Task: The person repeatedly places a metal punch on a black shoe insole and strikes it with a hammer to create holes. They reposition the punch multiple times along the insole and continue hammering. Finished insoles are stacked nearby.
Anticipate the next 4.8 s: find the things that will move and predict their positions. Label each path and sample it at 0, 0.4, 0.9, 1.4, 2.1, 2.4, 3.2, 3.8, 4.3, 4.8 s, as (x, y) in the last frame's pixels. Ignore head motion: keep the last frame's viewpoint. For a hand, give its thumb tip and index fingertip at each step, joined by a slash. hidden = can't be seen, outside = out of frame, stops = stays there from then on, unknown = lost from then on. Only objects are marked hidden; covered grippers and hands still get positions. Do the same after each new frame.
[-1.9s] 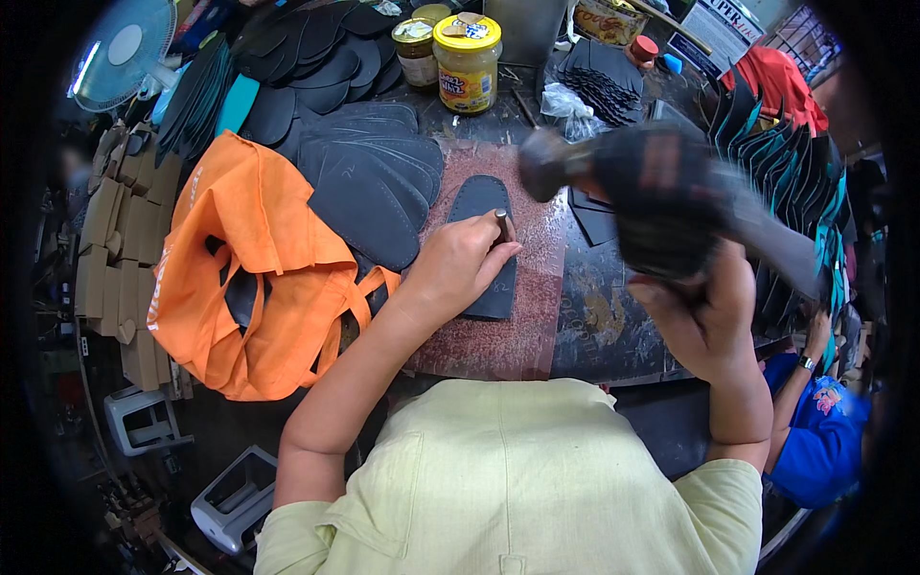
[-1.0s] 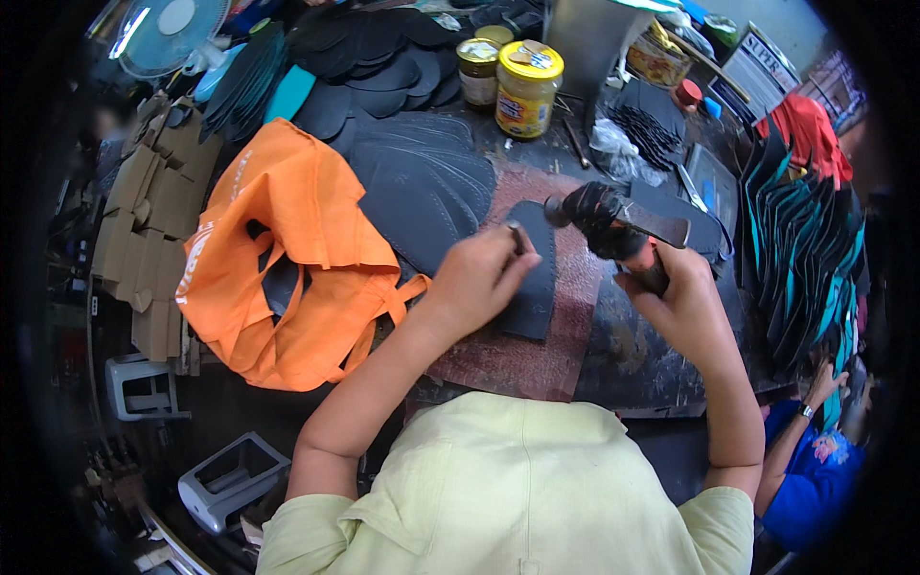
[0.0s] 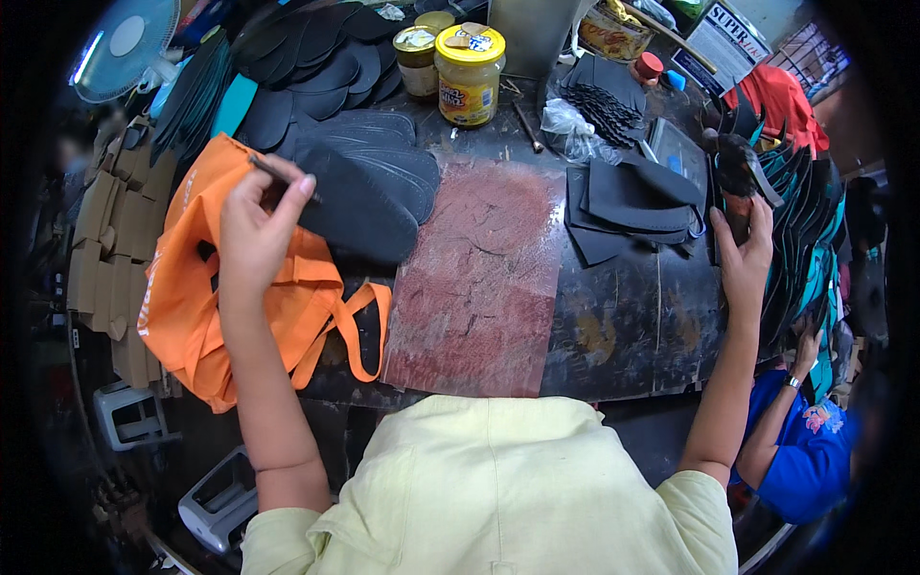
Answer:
hammer with black-wrapped head: (739, 180) (566, 273) (579, 263) (634, 223) (611, 208) (582, 211) (568, 236) (580, 240) (560, 256) (557, 258)
metal punch: (280, 175) (456, 180) (485, 198) (495, 203) (492, 206) (506, 222) hidden hidden hidden hidden
black insole piece: (352, 204) (473, 257) (479, 266) (480, 266) (480, 264) (479, 263) stops
left hand: (307, 177)/(303, 186) (466, 210)/(454, 200) (499, 218)/(490, 215) (504, 224)/(490, 216) (503, 230)/(489, 222) (512, 235)/(498, 224) (507, 244)/(495, 231) (507, 253)/(493, 240) (505, 261)/(498, 247) (510, 267)/(501, 250)
right hand: (719, 208)/(744, 189) (582, 309)/(583, 258) (591, 305)/(602, 264) (642, 295)/(651, 244) (615, 291)/(622, 220) (590, 280)/(603, 239) (597, 302)/(603, 240) (609, 307)/(618, 242) (598, 315)/(601, 251) (595, 316)/(599, 257)

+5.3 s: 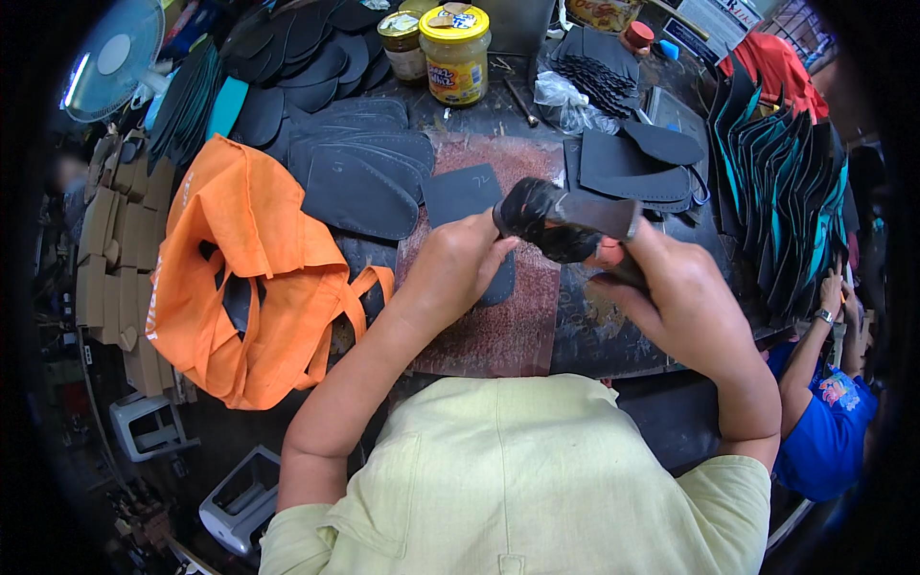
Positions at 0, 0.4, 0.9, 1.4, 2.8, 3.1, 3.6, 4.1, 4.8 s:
hammer with black-wrapped head: (571, 230) (563, 245) (585, 253) (553, 247) (583, 168) (557, 182) (688, 136) (618, 156) (670, 167)
metal punch: hidden hidden (439, 154) (492, 182) (498, 184) (492, 173) (490, 177) (490, 178) (507, 194)
black insole piece: (476, 233) (476, 231) (474, 210) (440, 194) stops
left hand: (514, 249)/(499, 238) (513, 256)/(505, 242) (449, 174)/(435, 170) (502, 207)/(496, 206) (498, 200)/(493, 190) (498, 198)/(486, 193) (503, 196)/(489, 195) (503, 200)/(493, 196) (511, 215)/(498, 206)
right hand: (610, 292)/(614, 230) (599, 301)/(604, 251) (609, 301)/(610, 247) (578, 288)/(583, 242) (596, 232)/(606, 177) (593, 240)/(595, 193) (639, 221)/(663, 127) (618, 238)/(625, 174) (612, 247)/(629, 182)

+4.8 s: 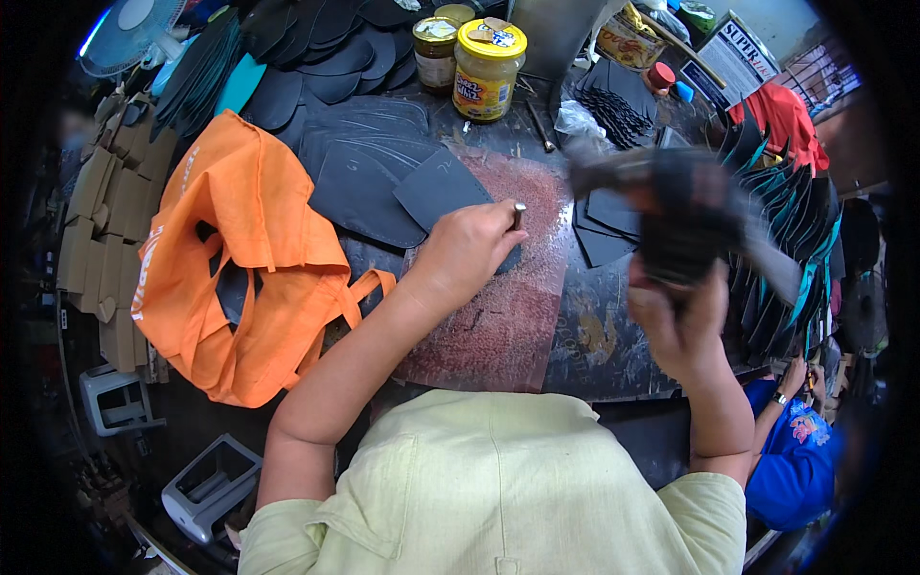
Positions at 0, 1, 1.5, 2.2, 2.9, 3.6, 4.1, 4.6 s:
hammer with black-wrapped head: (687, 216) (744, 214) (691, 209) (758, 234) (663, 234) (589, 275) (576, 263) (599, 259)
metal punch: (517, 216) (512, 218) (507, 220) (506, 232) (509, 245) (511, 148) (478, 185) (497, 181)
black insole piece: (456, 206) (454, 207) (453, 208) (454, 209) (454, 210) (495, 219) (474, 272) (474, 276)
left hand: (519, 237)/(507, 226) (520, 242)/(505, 232) (518, 246)/(506, 237) (515, 253)/(504, 245) (513, 263)/(499, 253) (514, 182)/(502, 172) (486, 204)/(479, 204) (510, 201)/(496, 195)
right hand: (623, 282)/(647, 224) (660, 291)/(692, 210) (655, 290)/(685, 214) (653, 297)/(683, 221) (606, 316)/(636, 239) (592, 319)/(607, 281) (588, 308)/(601, 270) (605, 304)/(617, 267)

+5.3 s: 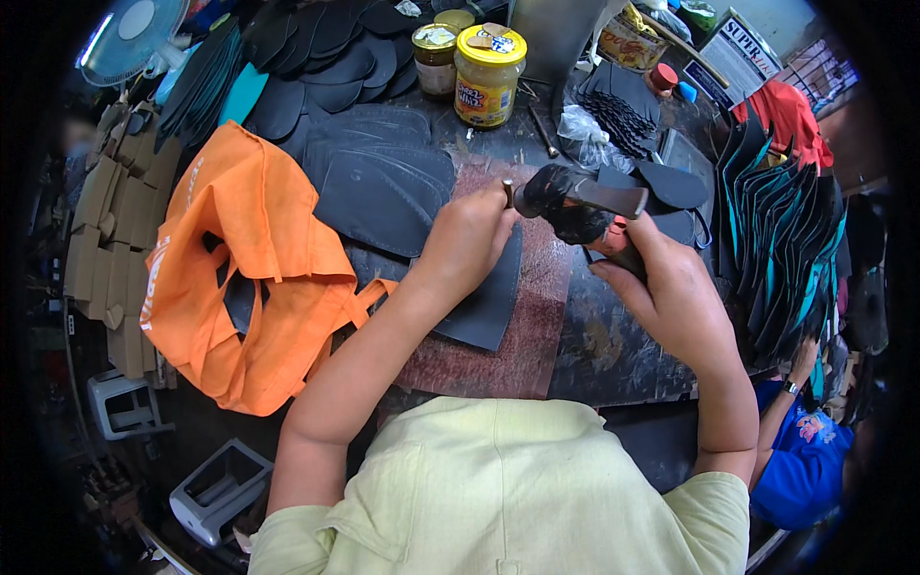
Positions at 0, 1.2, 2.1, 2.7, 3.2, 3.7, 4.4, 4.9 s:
hammer with black-wrapped head: (581, 210) (572, 215) (770, 208) (754, 183) (716, 239) (785, 251) (574, 255) (574, 268)
metal punch: (507, 193) hidden (513, 211) (505, 208) (522, 231) (514, 228) hidden hidden
left hand: (513, 218)/(499, 212) (527, 229)/(515, 220) (522, 234)/(511, 227) (517, 231)/(507, 234) (524, 247)/(518, 237) (521, 249)/(510, 241) (524, 264)/(513, 250) (521, 272)/(510, 260)
right hand: (605, 270)/(617, 224) (595, 278)/(605, 223) (675, 274)/(711, 201) (682, 281)/(720, 200) (618, 305)/(651, 233) (663, 325)/(707, 232) (598, 319)/(609, 267) (600, 329)/(609, 278)

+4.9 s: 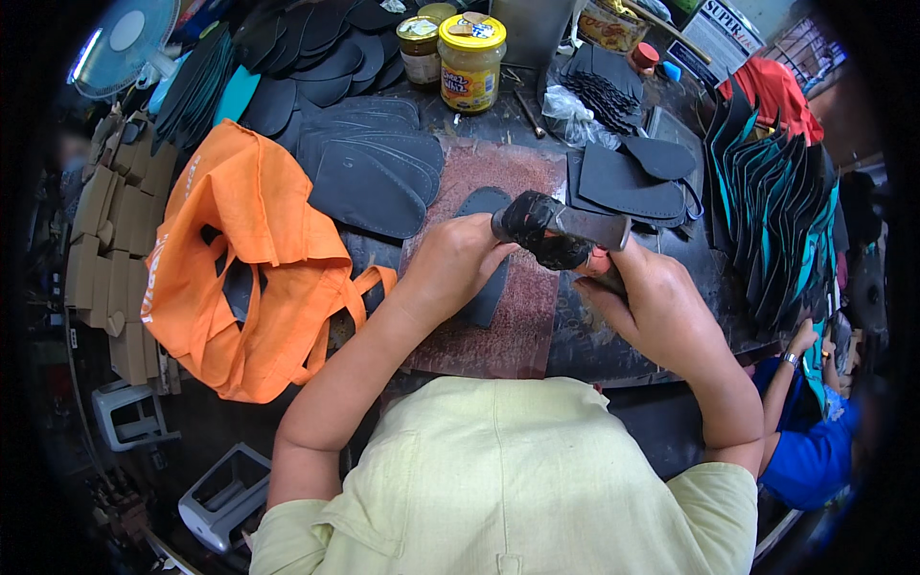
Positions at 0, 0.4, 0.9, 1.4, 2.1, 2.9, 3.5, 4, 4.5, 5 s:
hammer with black-wrapped head: (563, 237) (662, 213) (684, 229) (629, 234) (568, 259) (527, 168) (671, 139) (643, 214) (576, 230) (554, 259)
metal punch: hidden (505, 231) (504, 238) (504, 244) (447, 218) (374, 187) (335, 183) (312, 192) (396, 167) (469, 183)
black insole piece: (479, 259) (480, 258) (481, 258) (480, 260) (478, 259) (406, 209) (581, 205) (652, 157) stops
black insole piece: (367, 187) (367, 187) (367, 187) (367, 187) (367, 187) (367, 187) (367, 187) (358, 196) (459, 243) (471, 252)
left hand: (512, 247)/(501, 236) (510, 249)/(499, 238) (511, 255)/(499, 242) (507, 263)/(495, 251) (503, 269)/(492, 261) (410, 199)/(409, 205) (359, 193)/(348, 194) (329, 198)/(318, 202) (419, 183)/(409, 187) (486, 199)/(480, 198)
right hand: (593, 298)/(598, 244) (596, 293)/(617, 233) (609, 304)/(641, 225) (587, 314)/(607, 234) (605, 322)/(605, 260) (541, 223)/(542, 180) (632, 200)/(645, 179) (636, 261)/(645, 243) (582, 274)/(595, 244) (572, 304)/(575, 253)

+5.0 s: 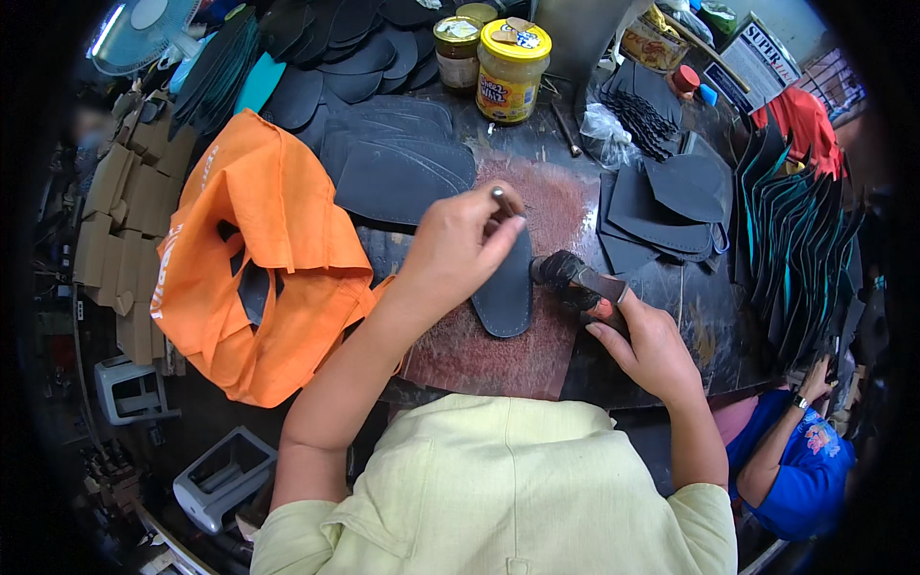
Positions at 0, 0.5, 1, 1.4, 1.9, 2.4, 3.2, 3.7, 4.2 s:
hammer with black-wrapped head: (579, 285) (611, 276) (585, 246) (616, 241) (733, 251) (630, 240) (640, 254) (649, 264) (689, 284)
metal punch: (502, 201) (514, 211) (513, 212) (513, 214) (519, 225) (519, 226) (530, 246) (529, 254) (531, 259)
left hand: (517, 219)/(511, 217) (526, 233)/(514, 227) (533, 248)/(525, 237) (520, 241)/(516, 226) (532, 245)/(518, 236) (526, 248)/(512, 237) (534, 264)/(520, 249) (532, 271)/(518, 257) (532, 277)/(524, 263)
right hand: (593, 332)/(601, 281) (624, 325)/(633, 287) (609, 314)/(619, 267) (622, 307)/(638, 249) (675, 336)/(695, 264) (642, 319)/(658, 258) (620, 331)/(641, 269) (613, 336)/(640, 274) (630, 340)/(659, 287)

